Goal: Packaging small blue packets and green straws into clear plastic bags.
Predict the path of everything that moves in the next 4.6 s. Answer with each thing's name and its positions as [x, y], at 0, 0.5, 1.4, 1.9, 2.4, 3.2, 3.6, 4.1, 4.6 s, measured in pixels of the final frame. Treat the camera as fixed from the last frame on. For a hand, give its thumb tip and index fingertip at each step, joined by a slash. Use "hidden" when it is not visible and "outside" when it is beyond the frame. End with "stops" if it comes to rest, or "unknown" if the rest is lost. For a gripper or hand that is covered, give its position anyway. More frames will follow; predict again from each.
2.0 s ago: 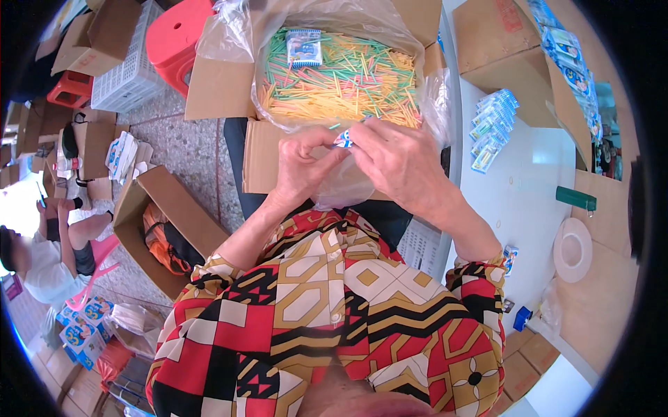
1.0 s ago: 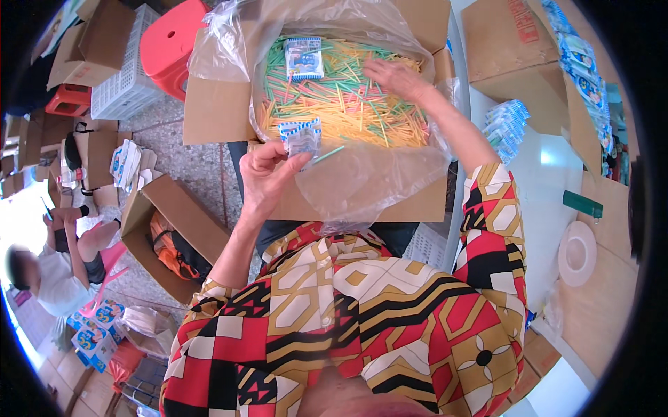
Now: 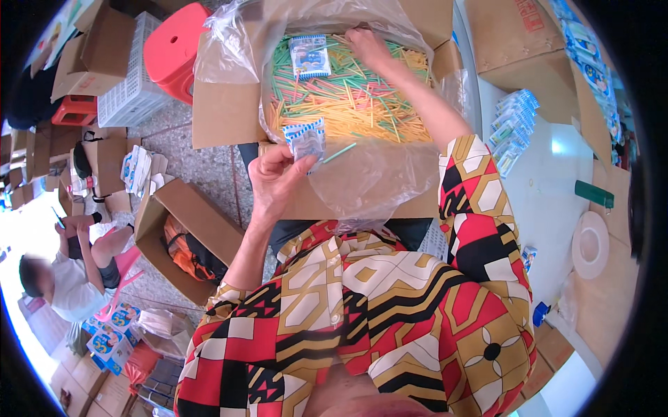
small blue and clear packet: [306, 142] [313, 143] [315, 147] [344, 143] [363, 141] [373, 147] [375, 146] [378, 160] [377, 151]
bunch of colored straws: hidden hidden [382, 67] [411, 89] [429, 116] [419, 111] [419, 115] [425, 117] [452, 116]
left hand: [310, 159]/[308, 153] [316, 161]/[315, 154] [319, 164]/[318, 157] [342, 162]/[343, 154] [354, 157]/[353, 151] [364, 167]/[369, 155] [362, 164]/[361, 159] [372, 163]/[381, 159] [376, 160]/[371, 158]
right hand: [349, 41]/[349, 38] [342, 47]/[340, 44] [376, 74]/[377, 73] [398, 112]/[401, 109] [421, 125]/[408, 114] [403, 131]/[398, 115] [402, 137]/[396, 117] [408, 137]/[403, 125] [429, 128]/[426, 116]

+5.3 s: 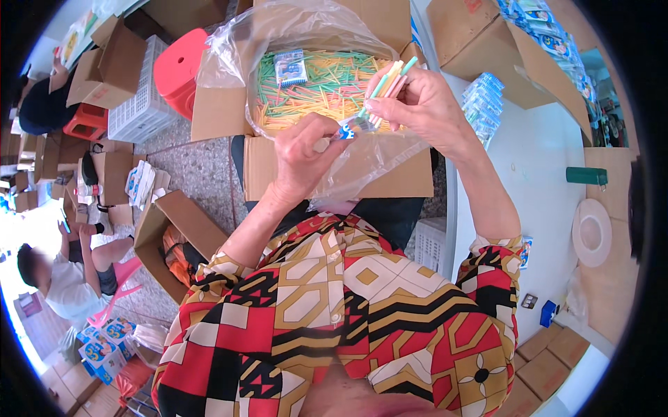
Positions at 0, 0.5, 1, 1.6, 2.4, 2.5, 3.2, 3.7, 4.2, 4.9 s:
small blue and clear packet: [353, 128] [356, 126] [350, 115] [343, 112] [308, 102] [311, 102] [354, 100] [432, 141] [472, 135] [461, 142]
bunch of colored straws: [387, 91] [380, 91] [373, 87] [345, 121] [311, 111] [313, 111] [354, 110] [427, 148] [470, 140] [457, 146]
left hand: [345, 137]/[334, 134] [351, 140]/[344, 132] [342, 118]/[344, 113] [327, 102]/[344, 103] [290, 93]/[304, 90] [291, 94]/[306, 92] [337, 96]/[347, 93] [403, 151]/[408, 131] [361, 129]/[364, 118] [466, 83]/[456, 71]
right hand: [370, 104]/[369, 99] [364, 108]/[364, 101] [360, 104]/[360, 94] [370, 60]/[354, 61] [330, 101]/[325, 94] [342, 81]/[332, 75] [377, 103]/[376, 101] [437, 151]/[436, 136] [475, 140]/[480, 137] [464, 141]/[484, 133]

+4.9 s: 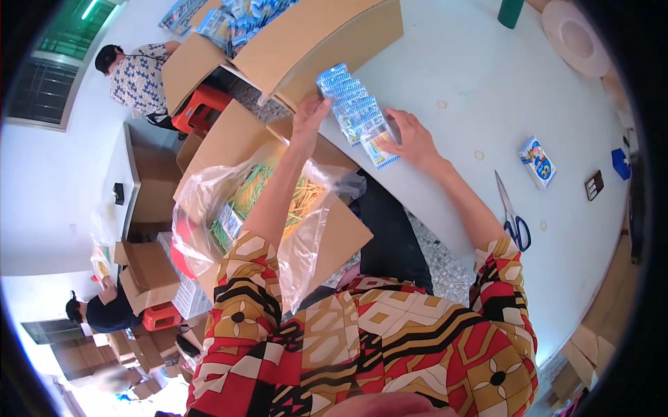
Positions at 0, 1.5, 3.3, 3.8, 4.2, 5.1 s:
stack of filled blue packets: [352, 103] [374, 127] [415, 94] outside outside outside
left hand: [327, 103]/[321, 96] [394, 144]/[370, 116] [428, 143]/[398, 86] [346, 1]/outside outside outside
right hand: [381, 142]/[390, 112] [379, 156]/[382, 111] [412, 134]/[409, 94] outside outside outside

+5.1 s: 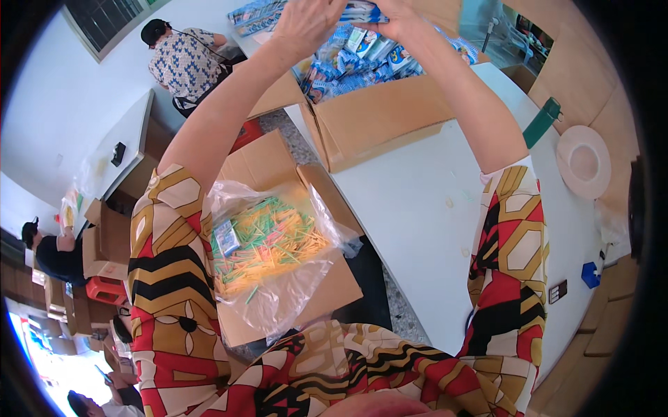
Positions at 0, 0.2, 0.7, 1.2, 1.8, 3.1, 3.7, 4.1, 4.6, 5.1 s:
stack of filled blue packets: [360, 13] [363, 14] [357, 17] [363, 19] [359, 20] [442, 39] [439, 64] [433, 63] [433, 72] [426, 74]
left hand: [335, 12]/outside [335, 28]/[337, 10] [309, 45]/[333, 39] [312, 26]/[335, 27] [317, 18]/[324, 17] [406, 84]/[419, 81] [398, 75]/[414, 71] [392, 68]/[407, 68] [397, 60]/[405, 65] [408, 69]/[410, 66]
right hand: outside [364, 2]/outside [351, 4]/[351, 0] [361, 5]/[360, 4] [352, 2]/[347, 1] [449, 27]/[442, 18] [445, 62]/[440, 42] [442, 62]/[440, 40] [438, 75]/[429, 43] [423, 81]/[428, 65]

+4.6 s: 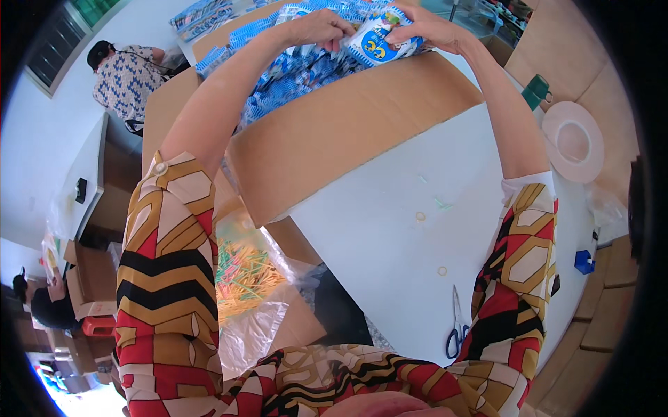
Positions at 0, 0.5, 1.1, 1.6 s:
stack of filled blue packets: [383, 40] [377, 44] [375, 47] [399, 62]
left hand: [342, 35]/[353, 39] [354, 42]/[357, 39] [353, 33]/[342, 32] [343, 168]/[332, 161]
right hand: [389, 42]/[374, 7] [372, 53]/[379, 35] [379, 44]/[393, 24] [393, 51]/[402, 22]

